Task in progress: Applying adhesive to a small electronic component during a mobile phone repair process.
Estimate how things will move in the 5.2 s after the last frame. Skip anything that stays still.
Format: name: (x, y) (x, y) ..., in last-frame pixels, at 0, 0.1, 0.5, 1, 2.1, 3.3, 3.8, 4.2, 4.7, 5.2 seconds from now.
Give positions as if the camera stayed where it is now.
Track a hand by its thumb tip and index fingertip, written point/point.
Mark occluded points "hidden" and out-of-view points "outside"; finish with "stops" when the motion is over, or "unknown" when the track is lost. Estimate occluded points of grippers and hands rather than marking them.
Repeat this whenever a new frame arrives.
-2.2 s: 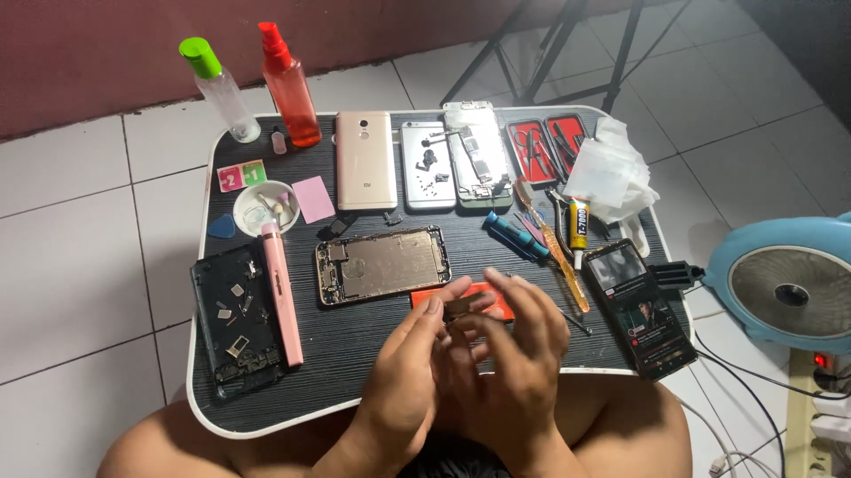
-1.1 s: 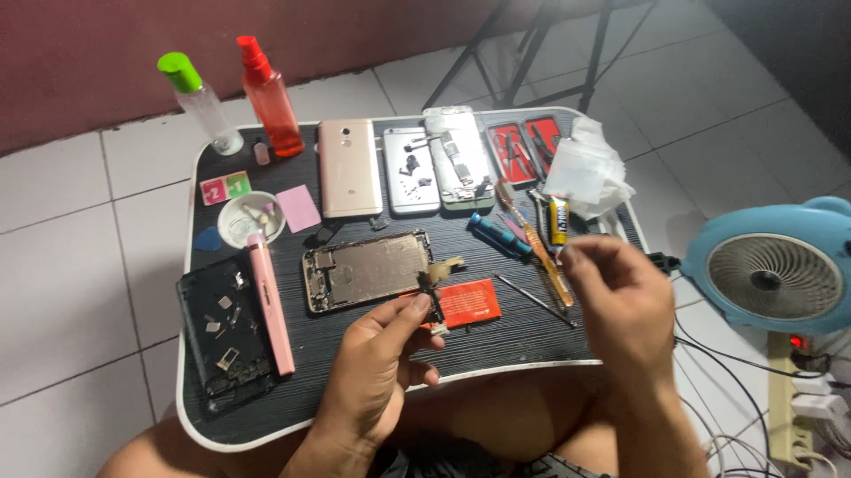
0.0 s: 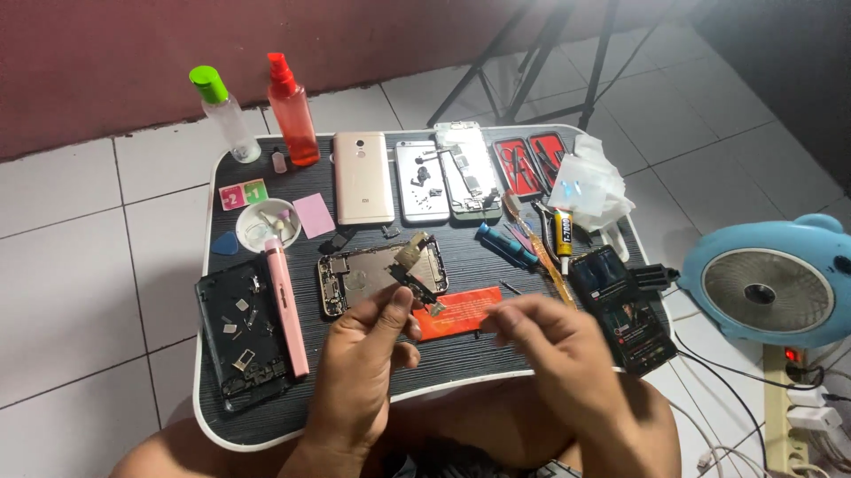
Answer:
charging port flex cable: (416, 272) (421, 276) (447, 295) (490, 295) (496, 280) (482, 265) stops
open gold phone housing: (378, 276) (378, 276) (378, 276) (378, 276) (409, 260) (419, 322) (406, 314) (416, 314) (430, 297) (430, 297)
yellow adhesive tube: (562, 234) (562, 234) (562, 234) (562, 234) (562, 234) (559, 208) (475, 333) (556, 326) (525, 303) (530, 333)
small white tube cap: (565, 266) (565, 266) (565, 266) (565, 266) (565, 266) hidden hidden hidden (490, 305) (478, 332)
flat orange packet: (456, 312) (456, 312) (456, 312) (456, 312) (464, 308) (484, 293) stops
left hand: (403, 300)/(419, 296) (410, 306)/(424, 298) (443, 323)/(450, 311) (446, 319)/(442, 283) (431, 282)/(435, 255) (437, 334)/(422, 299) (426, 336)/(400, 291) (420, 318)/(386, 276) (481, 337)/(463, 287) (487, 299)/(448, 347)
right hand: (505, 321)/(488, 321) (492, 324)/(468, 323) (481, 324)/(467, 332) (524, 329)/(513, 322) (514, 315)/(510, 318) (557, 226)/(578, 213) (458, 366)/(480, 332) (535, 325)/(526, 337) (558, 294)/(517, 296) (540, 333)/(507, 325)

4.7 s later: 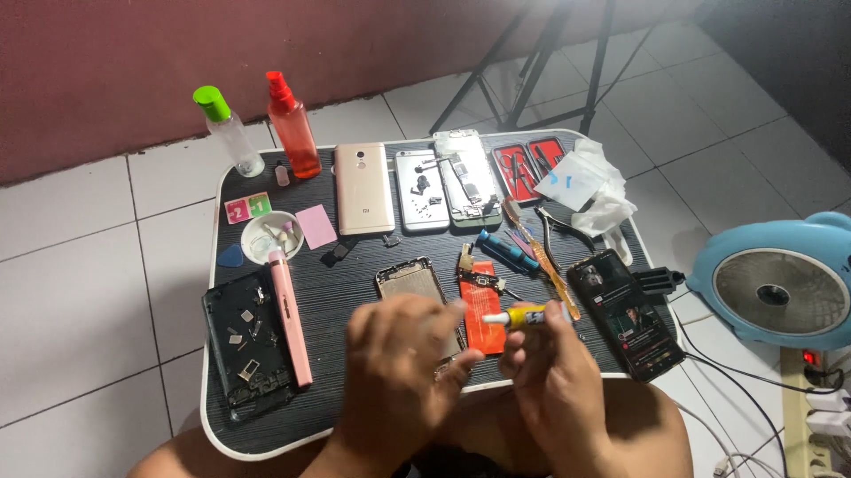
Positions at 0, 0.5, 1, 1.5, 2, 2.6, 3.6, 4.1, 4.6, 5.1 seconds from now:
yellow adhesive tube: (528, 316) (529, 347) (558, 316) (535, 307) (513, 332) (533, 329) (508, 332) (504, 344) (457, 302) (462, 309)
small white tube cap: (493, 319) (478, 347) (421, 275) (431, 263) (440, 252) stops
left hand: (480, 352)/(461, 304) (481, 317)/(447, 364) (439, 262)/(422, 285) (509, 268)/(506, 264) (463, 299)/(464, 309) (414, 304)/(420, 303) (447, 321)/(449, 308) (436, 302)/(444, 299) (461, 314)/(473, 295) (461, 322)/(474, 296)
right hand: (560, 307)/(520, 309) (540, 348)/(509, 339) (576, 312)/(544, 303) (559, 312)/(525, 291) (514, 349)/(501, 319) (543, 332)/(526, 314) (513, 341)/(507, 323) (502, 361)/(508, 337) (493, 329)/(496, 308) (475, 321)/(482, 294)

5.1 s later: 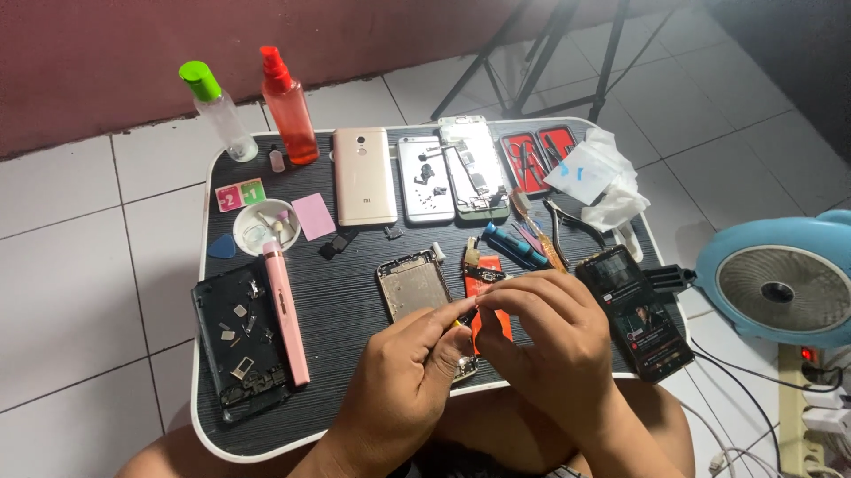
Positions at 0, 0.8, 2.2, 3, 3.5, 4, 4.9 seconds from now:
open gold phone housing: (420, 305) (420, 305) (427, 326) (419, 322) stops
yellow adhesive tube: (464, 320) (444, 317) (494, 331) (531, 301) (527, 272) (522, 280) (519, 284)
left hand: (463, 336)/(477, 304) (454, 335)/(470, 296) (397, 309)/(376, 279) (456, 365)/(392, 286) (457, 367)/(387, 293) (451, 360)/(386, 298) (451, 358)/(391, 287)
right hand: (476, 332)/(486, 303) (580, 313)/(575, 288) (490, 345)/(486, 317) (520, 315)/(519, 289) (501, 296)/(511, 263) (501, 297)/(505, 270) (501, 297)/(501, 278)

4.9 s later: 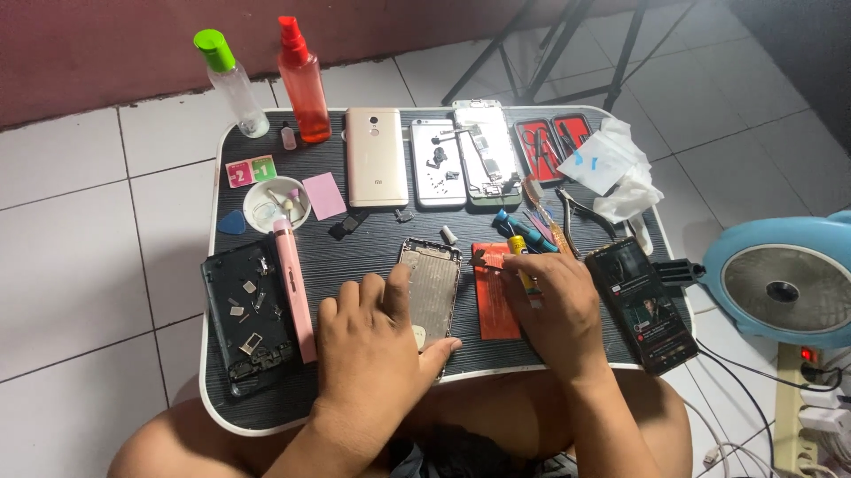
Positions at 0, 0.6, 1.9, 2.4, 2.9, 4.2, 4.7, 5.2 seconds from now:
charging port flex cable: (492, 264) (490, 260) (491, 245) (500, 261) (457, 286) (372, 280) (467, 342) (455, 303)
open gold phone housing: (425, 301) (422, 301) (423, 300) (429, 300) (402, 262) stops
yellow adhesive tube: (525, 268) (531, 271) (486, 287) (533, 256) (527, 293) (445, 317) (552, 284) (546, 313)
flat orange packet: (496, 292) (496, 292) (496, 292) (496, 292) (496, 292) (496, 292) (507, 275) (505, 274)
left hand: (453, 340)/(398, 266) (457, 334)/(396, 266) (437, 354)/(395, 281) (459, 321)/(396, 262) (435, 309)/(453, 245) (361, 258)/(377, 230) (466, 312)/(469, 285) (486, 393)/(464, 321)
right hand: (506, 281)/(508, 261) (510, 280)/(518, 261) (476, 288)/(470, 267) (503, 283)/(515, 250) (480, 325)/(507, 270) (398, 351)/(426, 301) (538, 296)/(542, 273) (539, 317)/(538, 280)

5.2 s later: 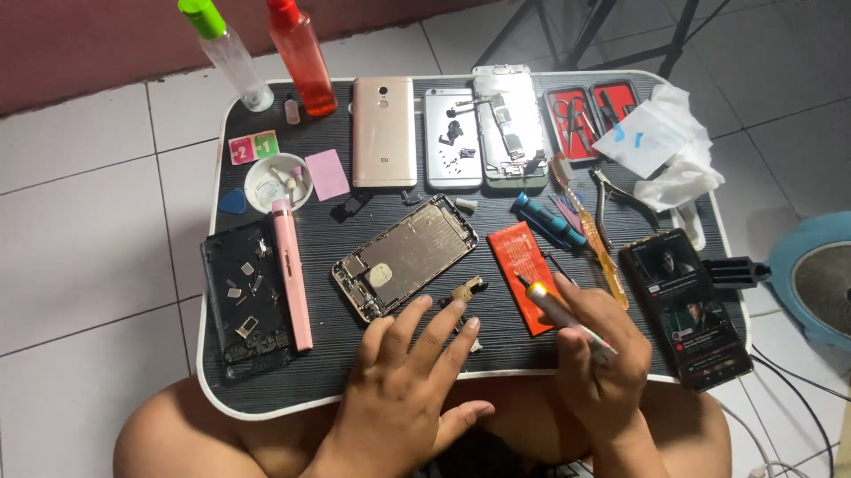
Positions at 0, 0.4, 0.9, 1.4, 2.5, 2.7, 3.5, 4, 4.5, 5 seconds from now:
charging port flex cable: (464, 303) (462, 301) (464, 300) (445, 302) (473, 341) (472, 341) (461, 311) (470, 308) stops
yellow adhesive tube: (566, 321) (556, 322) (542, 311) (568, 307) (554, 344) (551, 341) (543, 342) (518, 348) (539, 339) (535, 334)
left hand: (494, 404)/(472, 324) (477, 393)/(463, 310) (478, 389)/(460, 310) (486, 358)/(456, 305) (456, 348)/(435, 318) (448, 349)/(444, 320) (455, 336)/(431, 310) (448, 382)/(442, 319) (446, 394)/(451, 329) (450, 397)/(454, 329)
right hand: (557, 326)/(559, 281) (532, 325)/(541, 297) (526, 311)/(525, 289) (557, 305)/(554, 279) (537, 344)/(537, 321) (539, 339)/(529, 317) (532, 340)/(523, 318) (506, 341)/(499, 325) (527, 334)/(520, 315) (521, 326)/(513, 312)

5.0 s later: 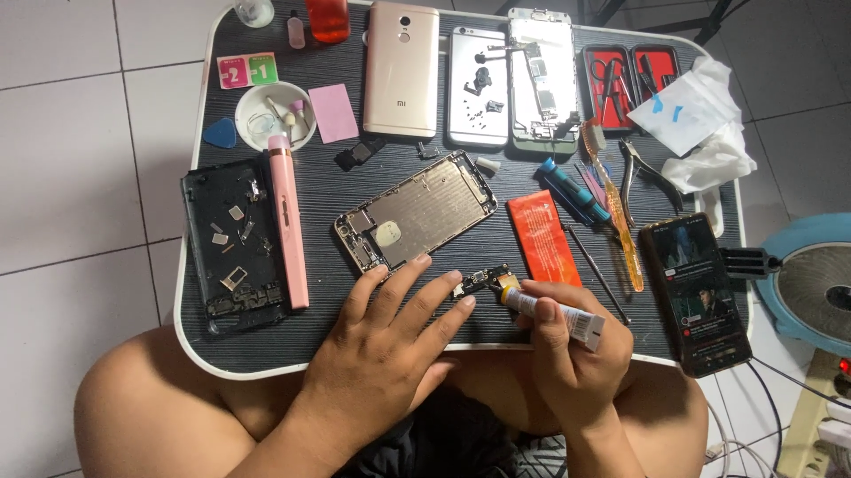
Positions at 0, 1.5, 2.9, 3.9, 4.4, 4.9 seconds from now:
yellow adhesive tube: (552, 313) (524, 319) stops
left hand: (449, 369)/(465, 300) (445, 367)/(460, 296) (443, 367)/(461, 292) (436, 340)/(462, 295) (434, 336)/(458, 297) (431, 346)/(460, 296)
right hand: (539, 304)/(529, 289) (516, 308)/(505, 296) stops

